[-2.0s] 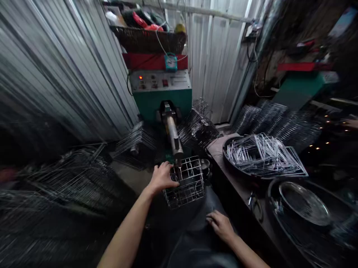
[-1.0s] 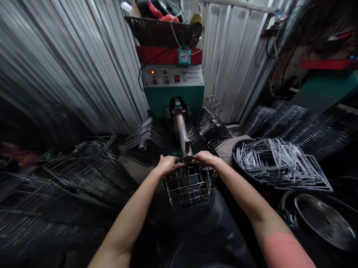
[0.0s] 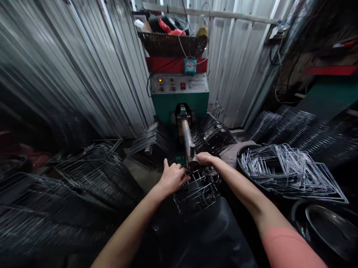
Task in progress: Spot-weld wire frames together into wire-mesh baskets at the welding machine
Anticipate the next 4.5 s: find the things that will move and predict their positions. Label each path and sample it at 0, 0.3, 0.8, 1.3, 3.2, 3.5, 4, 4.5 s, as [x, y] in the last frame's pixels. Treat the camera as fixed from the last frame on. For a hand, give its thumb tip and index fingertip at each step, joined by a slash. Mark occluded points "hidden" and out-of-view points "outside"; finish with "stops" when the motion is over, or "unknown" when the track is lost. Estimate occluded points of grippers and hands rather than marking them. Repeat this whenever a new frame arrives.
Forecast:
wire-mesh basket: [197, 189] [194, 187] [189, 189] [190, 189] [177, 210] [173, 220] [165, 225] [160, 228]
bent wire grid panel: hidden hidden hidden hidden [90, 260] outside [111, 232] hidden
left hand: [188, 177]/[185, 173] [194, 201]/[194, 198] [193, 204]/[191, 198] [187, 201]/[189, 199] outside/[61, 264] outside [92, 243]/[90, 244] outside
right hand: [195, 162]/[195, 162] [196, 163]/[195, 163] [198, 165]/[198, 165] [199, 166]/[201, 169] [186, 207]/[190, 213] [183, 216]/[187, 219] [176, 227]/[181, 230] [168, 227]/[174, 232]

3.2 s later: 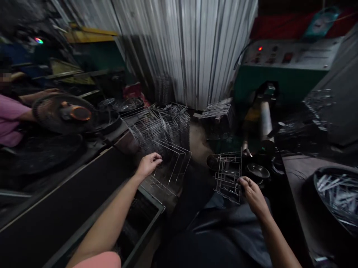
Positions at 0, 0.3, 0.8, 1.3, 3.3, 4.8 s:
wire-mesh basket: [229, 176] [224, 180] [214, 179] [209, 179] hidden [216, 175]
bent wire grid panel: [171, 167] [162, 172] [172, 163] hidden hidden hidden
left hand: [161, 160]/[161, 159] [157, 168]/[159, 167] [164, 162]/[162, 162] [156, 193]/[155, 193] unknown
right hand: [240, 178]/[239, 185] [236, 182]/[235, 187] [224, 185]/[225, 191] [217, 182]/[218, 188] unknown

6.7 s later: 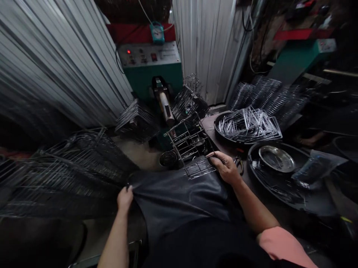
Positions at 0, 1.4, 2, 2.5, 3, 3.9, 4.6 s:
wire-mesh basket: [192, 144] [180, 180] [183, 177] [185, 174] [179, 177] [181, 180] [181, 182]
rectangular wire frame: hidden hidden hidden [242, 116] [182, 180] [182, 182] [181, 184]
right hand: [212, 159]/[207, 161] [198, 182]/[198, 185] [246, 132]/[245, 134] [256, 132]/[252, 132] [203, 179]/[201, 184] [197, 170]/[196, 166] [198, 174]/[197, 168]

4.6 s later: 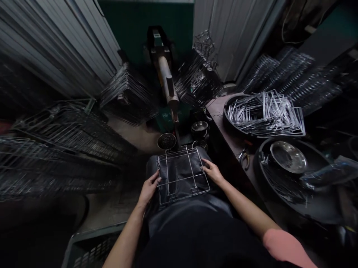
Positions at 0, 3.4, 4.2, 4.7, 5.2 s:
rectangular wire frame: hidden [178, 149] [178, 163] [173, 159] [181, 171]
left hand: [163, 177]/[160, 170] [130, 160]/[133, 160] [154, 167]/[154, 159] [150, 166]/[149, 159] [161, 173]/[159, 164]
right hand: [201, 167]/[200, 159] [216, 156]/[212, 156] [203, 165]/[203, 156] [200, 162]/[197, 150] [207, 172]/[203, 162]

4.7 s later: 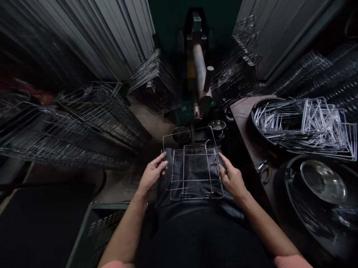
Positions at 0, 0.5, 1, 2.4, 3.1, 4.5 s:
rectangular wire frame: [191, 158] [197, 172] [197, 175] hidden hidden hidden
rectangular wire frame: hidden hidden hidden [138, 156] [188, 164] [198, 172]
left hand: [169, 162]/[167, 152] [177, 170]/[174, 159] [177, 171]/[175, 160] [128, 161]/[118, 140] [148, 148]/[152, 137] [178, 166]/[175, 154]
right hand: [221, 168]/[218, 154] [225, 179]/[221, 167] [224, 173]/[220, 167] [231, 159]/[227, 147] [222, 168]/[215, 164] [217, 164]/[216, 152]

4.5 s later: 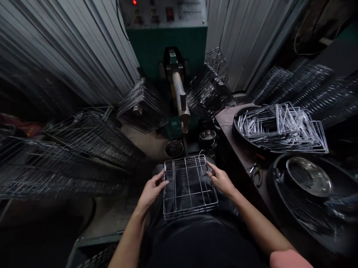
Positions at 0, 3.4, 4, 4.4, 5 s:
wire-mesh basket: [189, 186] [195, 195] [186, 174] [156, 155] [164, 154]
bunch of short wire rods: hidden [263, 170] [234, 162] [228, 161] [201, 158]
left hand: [168, 181]/[165, 170] [165, 185]/[165, 180] [172, 169]/[156, 148] [172, 159]/[171, 140] [179, 161]/[180, 142]
right hand: [207, 173]/[205, 162] [264, 166]/[264, 164] [232, 160]/[233, 158] [226, 159]/[226, 158] [202, 163]/[197, 161]

